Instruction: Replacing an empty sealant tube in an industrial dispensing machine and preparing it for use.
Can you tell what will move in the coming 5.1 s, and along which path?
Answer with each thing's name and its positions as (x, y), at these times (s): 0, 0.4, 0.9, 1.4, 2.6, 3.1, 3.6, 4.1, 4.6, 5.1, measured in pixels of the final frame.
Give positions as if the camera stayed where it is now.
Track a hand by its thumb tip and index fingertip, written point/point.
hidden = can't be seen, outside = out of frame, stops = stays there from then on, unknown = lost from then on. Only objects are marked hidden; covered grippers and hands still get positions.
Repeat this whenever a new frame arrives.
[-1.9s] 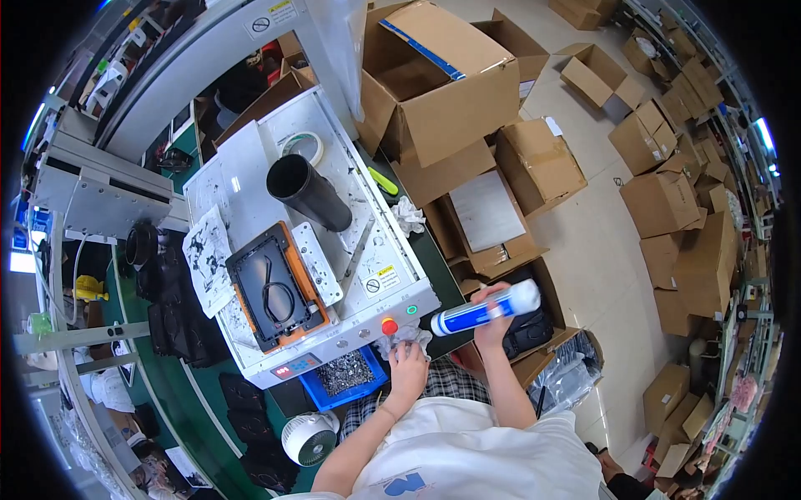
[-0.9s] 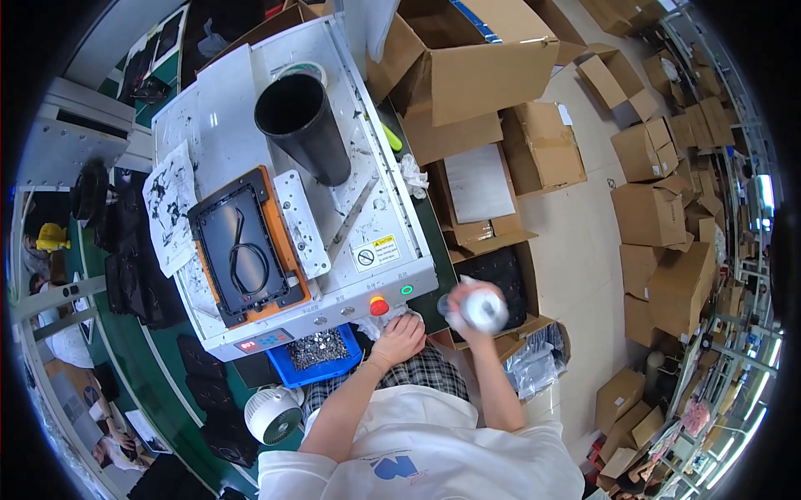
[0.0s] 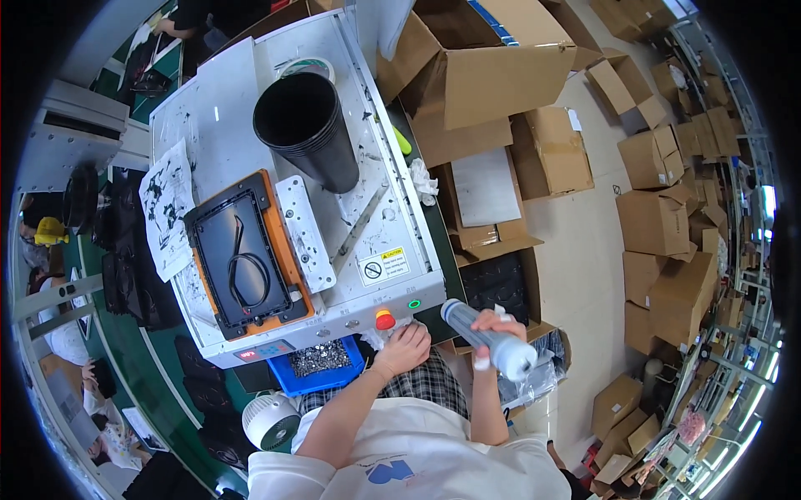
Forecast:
blue and white sealant tube: (486, 336) (482, 340) (495, 316) (512, 344) (514, 322) (490, 294) (423, 201) hidden hidden hidden
left hand: (427, 348)/(426, 334) (427, 347)/(426, 335) (427, 346)/(426, 335) (429, 346)/(427, 335) (429, 345)/(427, 332) (415, 352)/(408, 341) (406, 353)/(398, 344) (419, 347)/(416, 344) (482, 269)/(489, 263) (458, 254)/(435, 247)
right hand: (474, 354)/(498, 328) (474, 358)/(497, 330) (533, 310)/(521, 304) (520, 377)/(542, 344) (539, 326)/(547, 301) (488, 281)/(483, 283) (424, 225)/(441, 213) (504, 189)/(511, 179) (543, 55)/(563, 51) (537, 44)/(545, 56)

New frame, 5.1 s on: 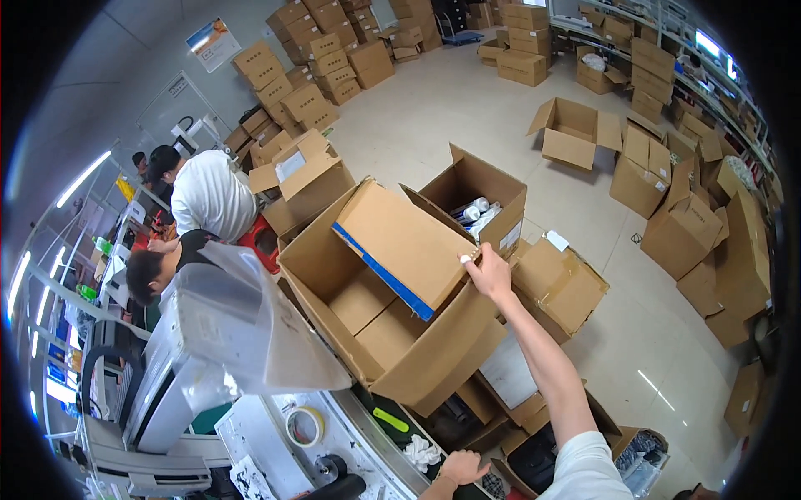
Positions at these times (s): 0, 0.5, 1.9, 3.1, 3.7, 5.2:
blue and white sealant tube: hidden (462, 207) (469, 208) (554, 238) outside outside
left hand: (490, 464)/(471, 463) (486, 463)/(470, 460) (456, 449)/(442, 450) (495, 472)/(475, 473) (504, 463)/(499, 453) outside
right hand: (462, 256)/(480, 251) (495, 237)/(501, 237) (472, 230)/(482, 205) (607, 250)/(606, 243) (587, 474)/(563, 486) (427, 436)/(420, 427)

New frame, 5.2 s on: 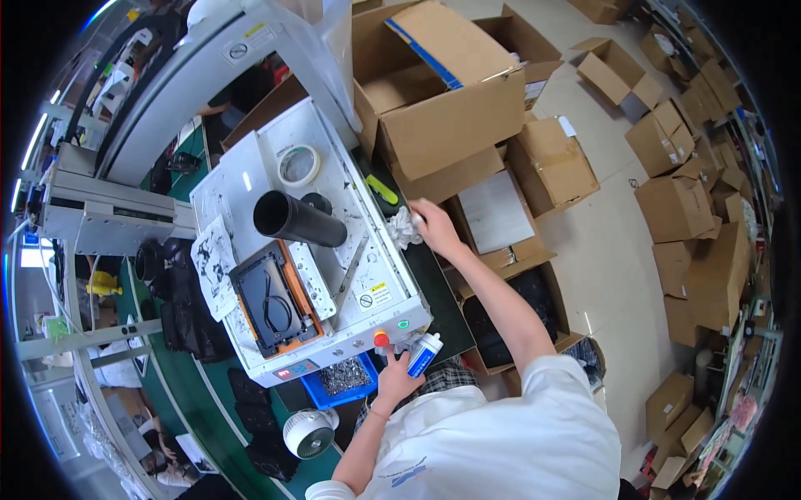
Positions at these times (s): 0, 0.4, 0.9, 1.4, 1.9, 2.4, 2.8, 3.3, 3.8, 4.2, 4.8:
blue and white sealant tube: (419, 359) (416, 379) (408, 380) (413, 350) (427, 371) (425, 338) (421, 338) (424, 335) (427, 322) (423, 322) (435, 320)
lime green utility knife: (382, 190) (387, 186) (462, 255) (470, 349) (479, 332) (481, 335) (472, 337) (536, 321) (562, 316) (490, 319) (490, 319)
left hand: (422, 378)/(409, 357) (418, 396)/(406, 375) (414, 390)/(409, 365) (418, 362)/(402, 338) (437, 378)/(422, 358) (440, 345)/(429, 324) (466, 344)/(465, 341) (436, 343)/(433, 332) (429, 339)/(426, 325) (423, 337)/(424, 321) (431, 369)/(426, 353)
right hand: (415, 215)/(409, 205) (393, 194)/(391, 181) (466, 261)/(462, 250) (470, 348)/(466, 344) (485, 324)/(475, 324) (487, 331)/(478, 324) (478, 335)/(473, 329) (543, 324)/(541, 319) (570, 317)/(567, 316) (573, 318)/(557, 309) (449, 342)/(443, 341)

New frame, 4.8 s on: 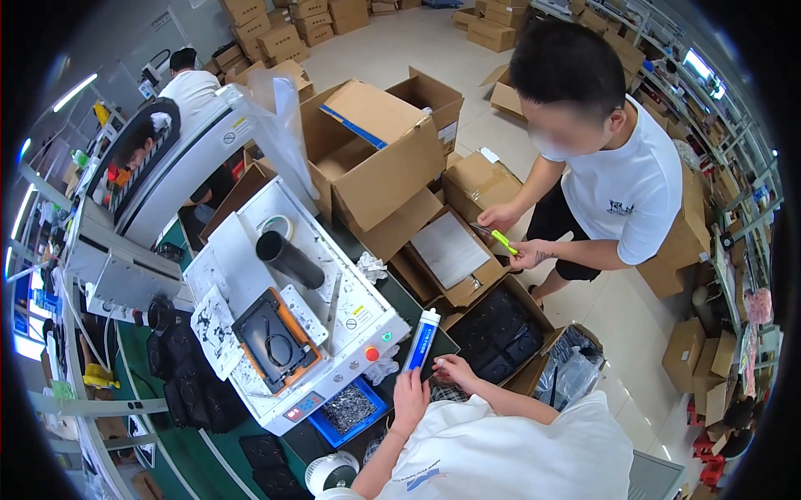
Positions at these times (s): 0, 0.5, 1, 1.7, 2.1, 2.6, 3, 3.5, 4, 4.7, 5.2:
blue and white sealant tube: (419, 347) (501, 341) stops
left hand: (427, 382)/(418, 368) (429, 435)/(430, 428) (425, 402)/(421, 393) (411, 413)/(410, 410) (418, 434)/(418, 426) stops
right hand: (437, 359)/(432, 361) (445, 383)/(448, 383) (427, 387)/(426, 375) (415, 385)/(418, 365) stops

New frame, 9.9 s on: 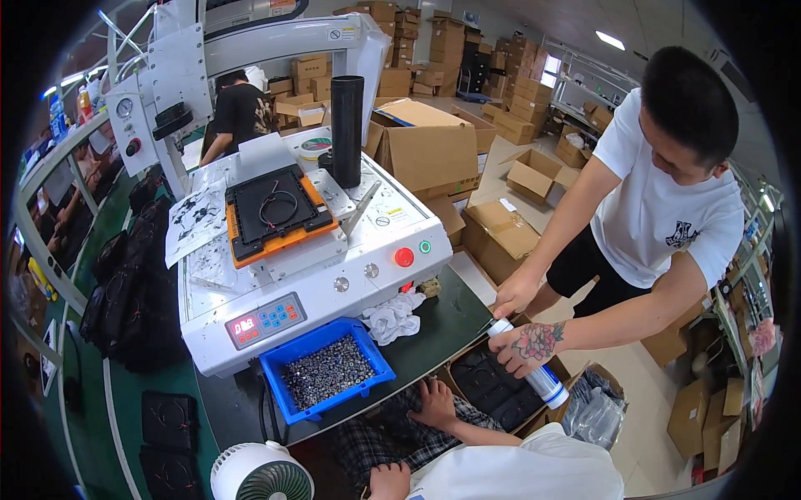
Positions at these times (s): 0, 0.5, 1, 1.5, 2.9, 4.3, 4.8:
blue and white sealant tube: (528, 362) (528, 362) (528, 362) (528, 362) (528, 362) (529, 338) (531, 376)

